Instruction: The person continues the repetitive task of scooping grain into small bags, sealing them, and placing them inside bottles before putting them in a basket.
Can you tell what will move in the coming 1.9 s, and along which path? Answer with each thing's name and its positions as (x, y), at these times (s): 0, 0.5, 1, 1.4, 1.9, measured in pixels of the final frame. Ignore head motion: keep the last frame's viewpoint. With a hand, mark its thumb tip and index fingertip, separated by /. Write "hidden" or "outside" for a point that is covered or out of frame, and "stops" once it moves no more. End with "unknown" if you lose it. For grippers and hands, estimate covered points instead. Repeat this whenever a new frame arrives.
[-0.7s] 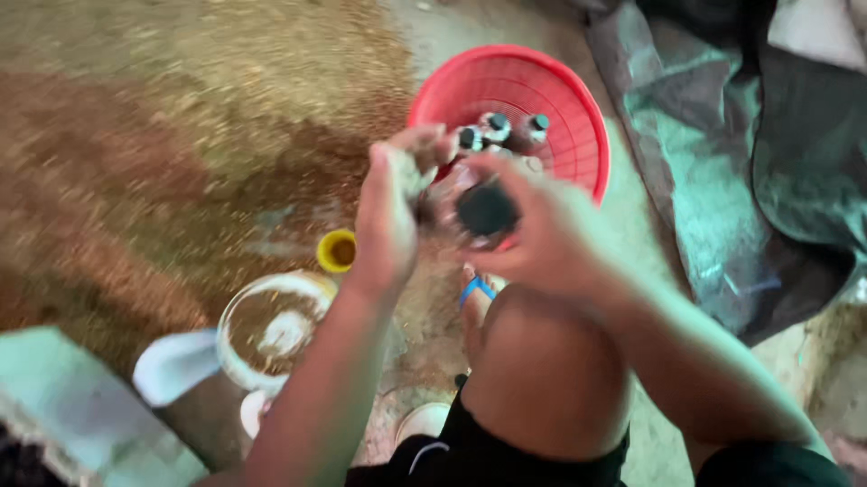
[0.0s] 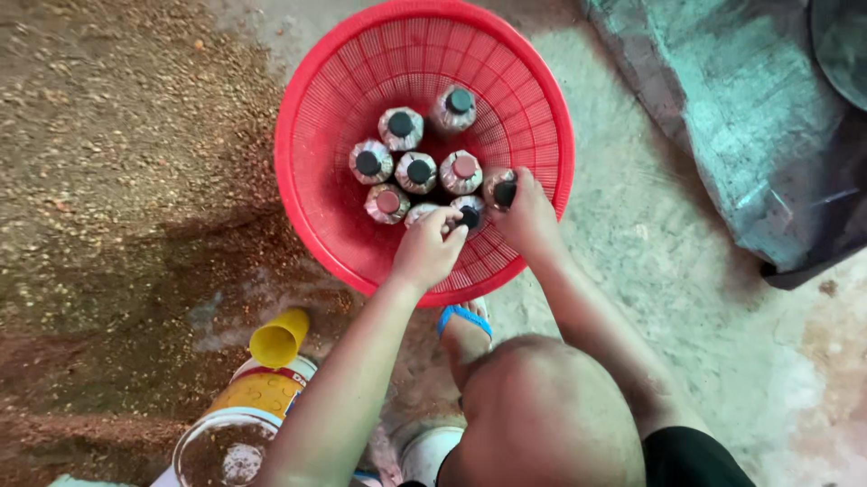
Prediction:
filled plastic bottle with black cap: (501, 191) (491, 187) (499, 170) (499, 170) hidden
left hand: (466, 229)/(462, 217) (371, 298)/(373, 280) (210, 443)/(214, 416) outside outside
right hand: (489, 209)/(513, 170) (480, 226)/(481, 169) (242, 473)/(232, 436) outside outside

